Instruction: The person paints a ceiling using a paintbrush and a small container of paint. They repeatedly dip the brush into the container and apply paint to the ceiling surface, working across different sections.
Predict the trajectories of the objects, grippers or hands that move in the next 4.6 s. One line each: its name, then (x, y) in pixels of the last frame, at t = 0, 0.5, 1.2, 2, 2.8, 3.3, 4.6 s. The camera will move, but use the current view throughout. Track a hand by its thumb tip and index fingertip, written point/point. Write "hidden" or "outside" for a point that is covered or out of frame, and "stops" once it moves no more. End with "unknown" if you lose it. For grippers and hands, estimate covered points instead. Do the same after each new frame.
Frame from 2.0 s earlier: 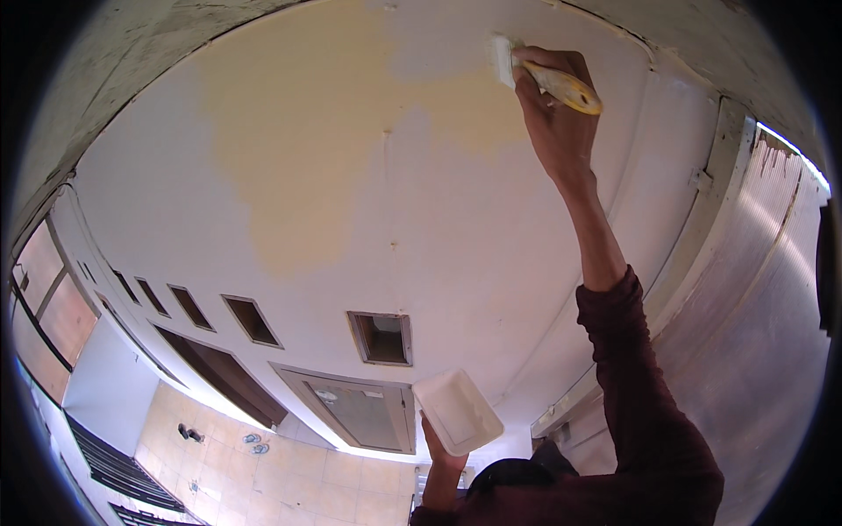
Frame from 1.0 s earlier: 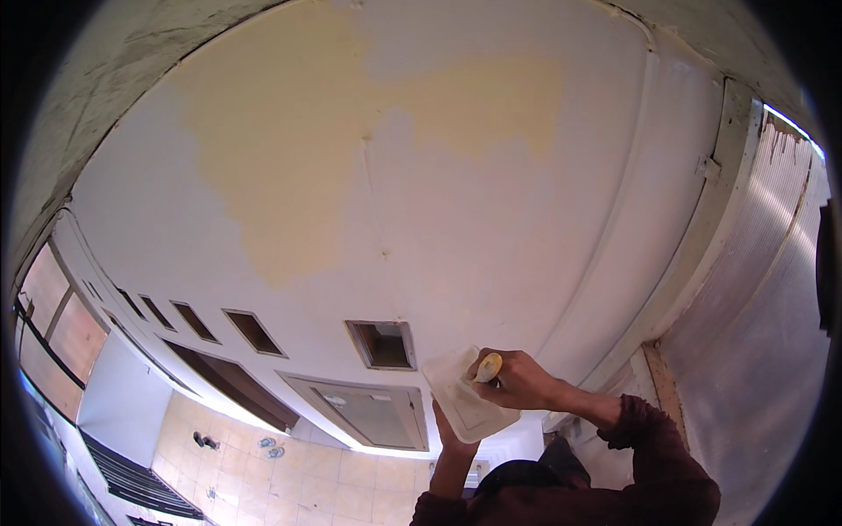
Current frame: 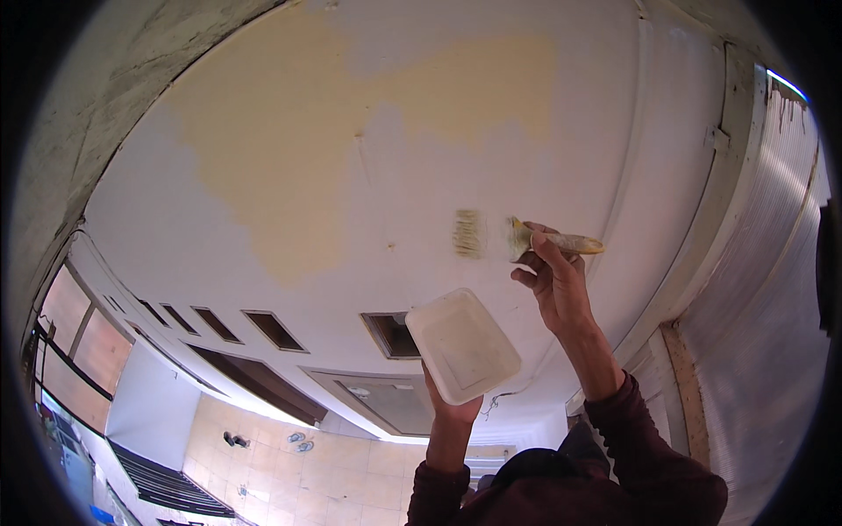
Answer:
yellow-handled paintbrush: (524, 238) (583, 129) (484, 145) (424, 179) (386, 187) (598, 171) (538, 244)
white plastic paint container: (463, 346) (457, 378) (457, 394) (459, 398) (457, 400) (468, 396) hidden
left hand: (428, 353)/(451, 330) (435, 382)/(441, 360) (426, 398)/(443, 378) (428, 402)/(446, 382) (424, 404)/(440, 385) (439, 401)/(456, 382) unknown
right hand: (539, 234)/(526, 226) (570, 127)/(576, 110) (475, 149)/(476, 133) (422, 179)/(417, 166) (384, 199)/(381, 178) (586, 163)/(587, 151) (544, 251)/(533, 240)

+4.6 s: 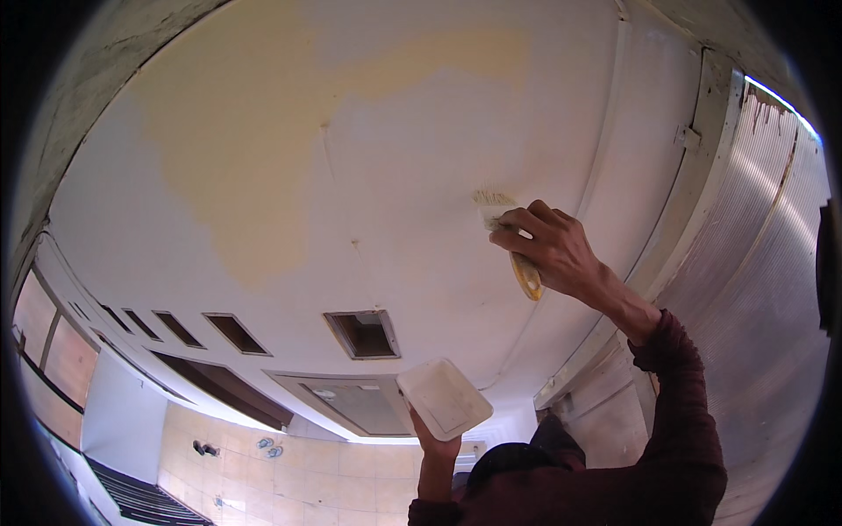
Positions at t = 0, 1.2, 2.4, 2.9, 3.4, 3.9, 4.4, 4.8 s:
yellow-handled paintbrush: (509, 238) (365, 96) (383, 154) (553, 187) (366, 137) (591, 196) (500, 241) (449, 361)
right hand: (515, 244)/(504, 233) (375, 99)/(361, 94) (376, 169)/(376, 145) (542, 182)/(546, 171) (370, 144)/(366, 128) (579, 191)/(580, 177) (495, 250)/(488, 235) (450, 370)/(447, 357)

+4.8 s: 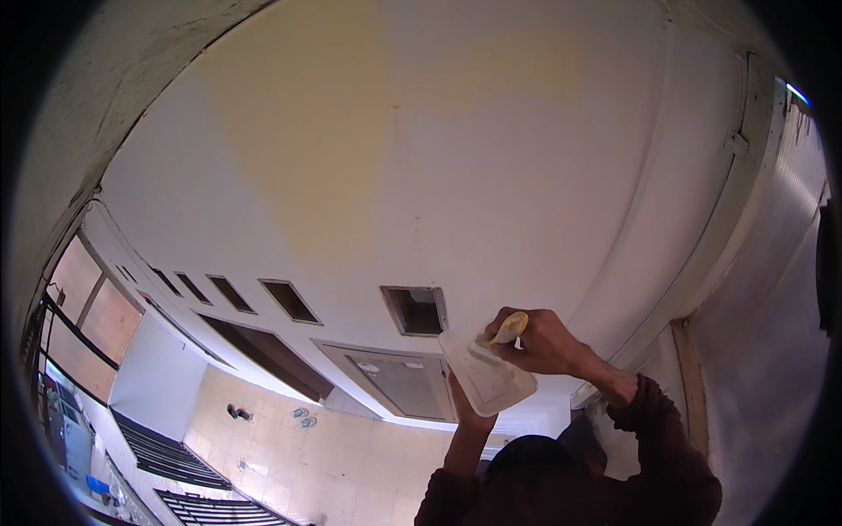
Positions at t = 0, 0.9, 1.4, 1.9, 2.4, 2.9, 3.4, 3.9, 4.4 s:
yellow-handled paintbrush: (499, 338) (516, 313) (532, 297) (478, 78) (464, 73) (571, 70) (589, 71) (614, 65) (427, 87)
white plastic paint container: (487, 372) (492, 344) (478, 346) (471, 375) (472, 380) (475, 383) stops
left hand: (453, 364)/(475, 344) (451, 342)/(477, 320) (443, 346)/(465, 324) (434, 381)/(451, 356) (435, 387)/(451, 365) (438, 388)/(456, 366) stops
right hand: (498, 347)/(498, 334) (514, 316)/(512, 308) (549, 285)/(533, 285) (463, 82)/(467, 66) (452, 76)/(453, 60) (563, 66)/(569, 54) (568, 64)/(574, 47) (603, 67)/(604, 50) (433, 105)/(417, 81)

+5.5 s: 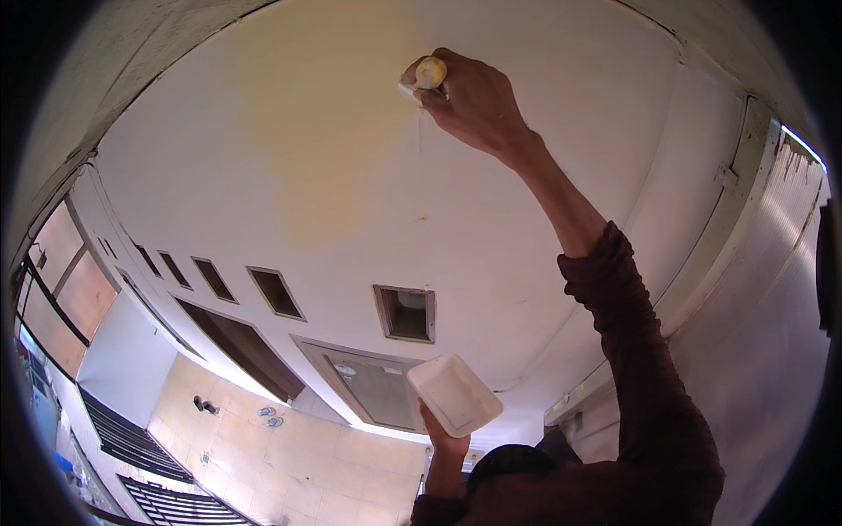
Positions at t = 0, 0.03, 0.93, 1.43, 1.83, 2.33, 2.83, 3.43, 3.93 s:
yellow-handled paintbrush: (422, 79) (431, 71) (434, 119) (439, 10) (444, 116) (448, 14) (447, 246) (490, 70) (491, 320)
white plastic paint container: (454, 394) (455, 395) (457, 392) (454, 393) (454, 393) (455, 394) (462, 393) (468, 391) (477, 382)
right hand: (432, 92)/(421, 81) (436, 84)/(426, 74) (449, 123)/(435, 119) (440, 16)/(426, 9) (457, 116)/(439, 114) (450, 21)/(438, 13) (455, 246)/(448, 240) (496, 72)/(486, 68) (492, 332)/(485, 318)

